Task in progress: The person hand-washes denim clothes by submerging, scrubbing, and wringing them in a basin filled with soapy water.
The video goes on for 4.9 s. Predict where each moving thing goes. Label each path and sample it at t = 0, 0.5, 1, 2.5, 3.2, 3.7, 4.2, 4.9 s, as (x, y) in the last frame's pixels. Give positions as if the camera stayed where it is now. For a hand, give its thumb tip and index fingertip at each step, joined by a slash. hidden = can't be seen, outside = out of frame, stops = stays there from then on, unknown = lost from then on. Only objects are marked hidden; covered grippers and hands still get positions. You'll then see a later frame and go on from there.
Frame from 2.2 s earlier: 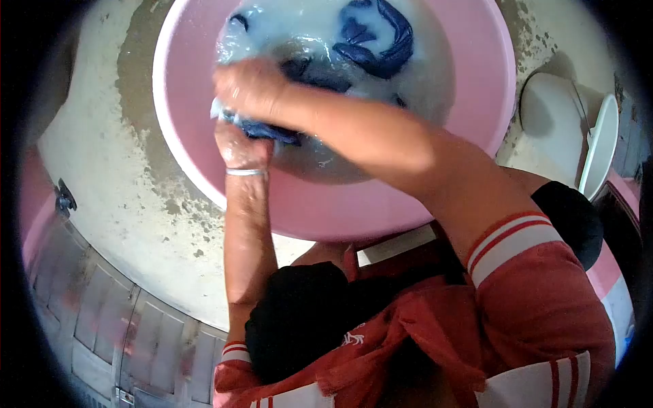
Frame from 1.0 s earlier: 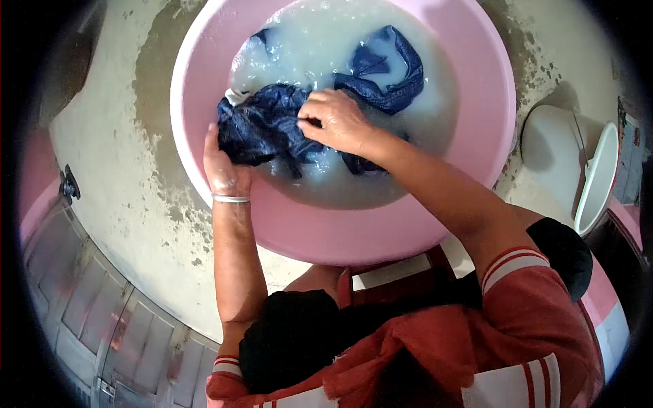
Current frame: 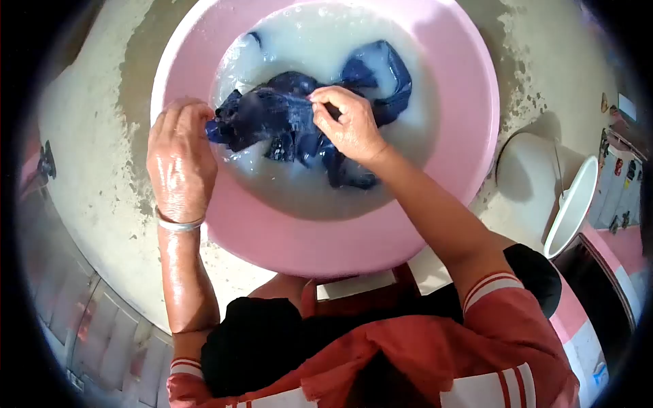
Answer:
dark blue denim jeans: (294, 117) (295, 118) (298, 111) (308, 142) (279, 148) (320, 148) (286, 171) (323, 155)
left hand: (202, 127)/(211, 110) (253, 115)/(246, 102) (219, 136)/(219, 126) (237, 141)/(258, 134) (235, 130)/(252, 124) (236, 137)/(255, 132) (258, 149)/(265, 136) (323, 214)/(318, 208)
right hand: (316, 109)/(317, 101) (325, 103)/(317, 96) (311, 64)/(307, 66) (219, 157)/(235, 152) (257, 117)/(269, 109) (228, 152)/(237, 144) (240, 118)/(252, 112) (329, 164)/(337, 155)

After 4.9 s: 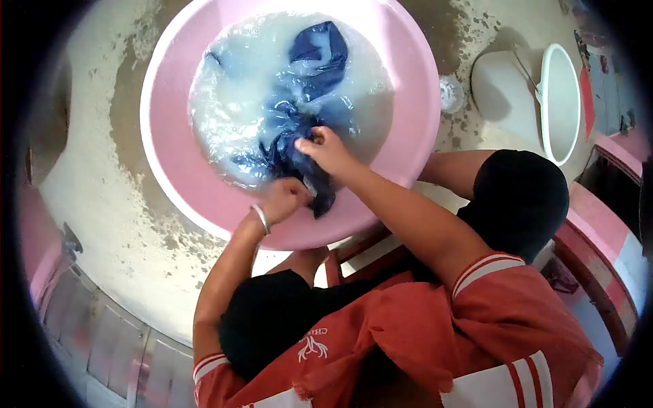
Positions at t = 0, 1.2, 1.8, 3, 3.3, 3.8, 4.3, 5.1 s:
dark blue denim jeans: (291, 138) (253, 162) (282, 124) (280, 166) (275, 141) (279, 143) (268, 152) (282, 113)
left hand: (306, 185)/(304, 184) (174, 178)/(187, 164) (248, 148)/(234, 135) (232, 136)/(244, 129) (222, 139)/(260, 128) (231, 136)/(236, 133) (208, 156)/(210, 150) (222, 132)/(237, 119)
right hand: (297, 142)/(306, 135) (281, 151)/(278, 140) (276, 83)/(283, 79) (232, 132)/(241, 129) (300, 124)/(308, 121) (306, 127)/(316, 129) (317, 138)/(319, 125) (222, 154)/(232, 149)

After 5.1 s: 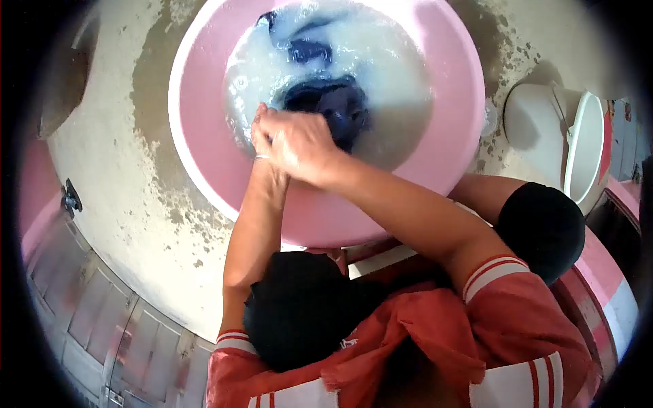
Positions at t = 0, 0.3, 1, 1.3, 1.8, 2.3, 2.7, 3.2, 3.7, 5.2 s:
dark blue denim jeans: (329, 105) (326, 113) (309, 129) (306, 130) (317, 139) (327, 126) (290, 125) (311, 135) (309, 116) (316, 117)
left hand: (258, 113)/(277, 102) (264, 119)/(280, 115) (288, 137)/(287, 132) (289, 141)/(286, 127) (290, 158)/(301, 137) (276, 132)/(283, 127) (243, 103)/(262, 94) (280, 102)/(287, 99) (250, 117)/(260, 107) (263, 110)/(275, 112)
right hand: (259, 137)/(271, 133) (261, 137)/(268, 142) (324, 94)/(333, 85) (305, 95)/(301, 85) (313, 108)/(304, 107) (258, 125)/(271, 130) (247, 74)/(262, 77) (283, 83)/(289, 80) (238, 116)/(249, 114) (244, 129)/(256, 127)

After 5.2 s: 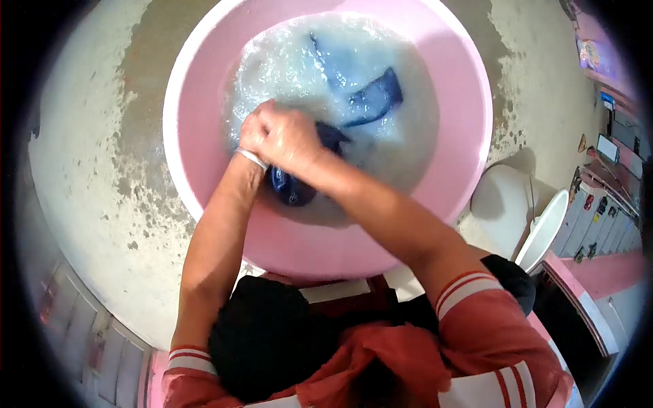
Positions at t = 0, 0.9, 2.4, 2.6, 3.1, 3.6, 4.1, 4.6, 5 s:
dark blue denim jeans: (324, 141) (324, 141) (300, 169) (319, 143) (321, 142) (299, 145) (298, 173) (327, 150) (307, 157)
left hand: (268, 109)/(278, 115) (261, 119)/(274, 114) (261, 114)/(273, 106) (257, 114)/(272, 109) (263, 114)/(280, 106) (266, 103)/(280, 105) (263, 115)/(278, 111) (265, 119)/(281, 110) (265, 95)/(283, 104)
right hand: (252, 126)/(264, 128) (248, 135)/(259, 134) (265, 104)/(271, 108) (245, 132)/(253, 132) (253, 116)/(261, 117) (301, 86)/(304, 82) (270, 95)/(278, 105) (256, 124)/(261, 119) (321, 140)/(337, 130)

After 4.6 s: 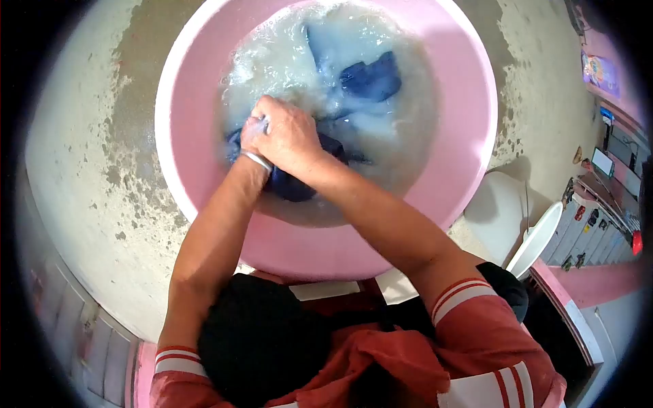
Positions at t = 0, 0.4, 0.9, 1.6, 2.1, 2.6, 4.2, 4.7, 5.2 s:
dark blue denim jeans: (324, 148) (304, 154) (300, 135) (326, 133) (329, 141) (315, 138) (342, 139) (286, 166) (304, 165)
left hand: (261, 111)/(279, 103) (265, 87)/(283, 97) (257, 85)/(268, 86) (262, 108)/(272, 109) (265, 110)/(280, 106) (283, 118)/(283, 112) (302, 181)/(295, 148) (245, 185)/(245, 172) (302, 218)/(309, 201)
right hand: (254, 117)/(258, 112) (321, 138)/(337, 128) (313, 110)/(315, 98) (256, 117)/(263, 120) (251, 121)/(261, 125) (347, 121)/(350, 100) (312, 162)/(311, 149) (329, 187)/(329, 182) (313, 200)/(309, 200)

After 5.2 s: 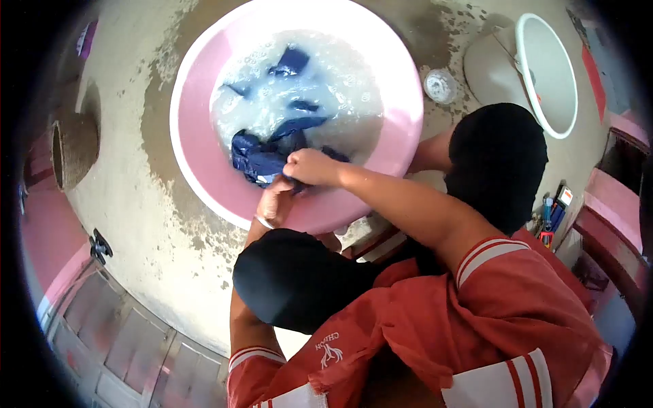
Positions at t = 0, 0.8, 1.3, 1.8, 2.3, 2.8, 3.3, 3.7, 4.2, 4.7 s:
dark blue denim jeans: (270, 151) (213, 185) (156, 181) (124, 210) (149, 179) (207, 178) (225, 209) (202, 150) (301, 109) (312, 121)
left hand: (290, 182)/(297, 171) (98, 251)/(112, 193) (40, 269)/(42, 247) unknown
right hand: (288, 167)/(294, 170) (274, 144)/(268, 127) (248, 51)/(256, 38) (262, 143)/(268, 126) (208, 31)/(245, 10) (258, 74)/(273, 53) (314, 140)/(308, 112) outside (402, 72)/(401, 61) (441, 71)/(440, 68)

